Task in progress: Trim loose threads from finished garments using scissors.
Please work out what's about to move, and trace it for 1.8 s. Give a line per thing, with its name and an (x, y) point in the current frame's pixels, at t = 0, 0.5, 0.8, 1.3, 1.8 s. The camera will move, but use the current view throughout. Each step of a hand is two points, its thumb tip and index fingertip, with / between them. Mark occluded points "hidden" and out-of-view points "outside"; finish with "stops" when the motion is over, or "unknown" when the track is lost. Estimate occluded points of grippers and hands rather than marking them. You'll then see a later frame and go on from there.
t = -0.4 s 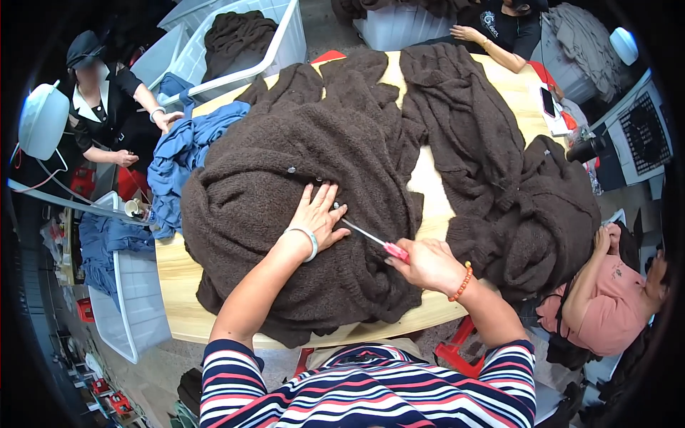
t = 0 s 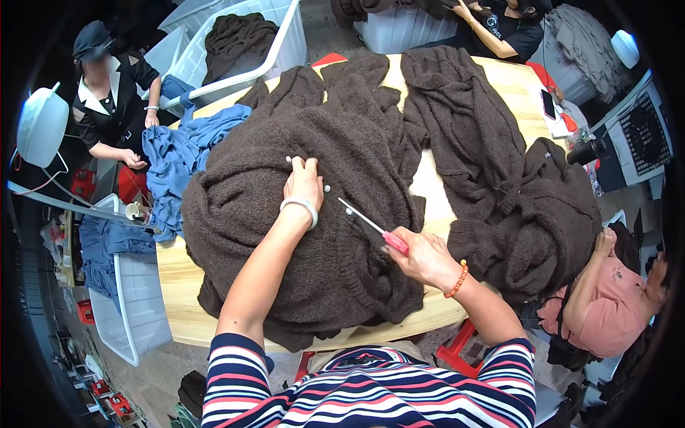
red-handled scissors: (379, 229) (364, 203) (343, 197) (376, 213) (381, 254)
left hand: (320, 174)/(316, 165) (311, 165)/(309, 154) (292, 164)/(291, 162) (320, 191)/(318, 180) (333, 214)/(335, 208)
right hand: (388, 250)/(397, 243) (375, 225)/(383, 219) (358, 217)/(368, 211) (387, 234)/(397, 228) (398, 271)/(408, 266)

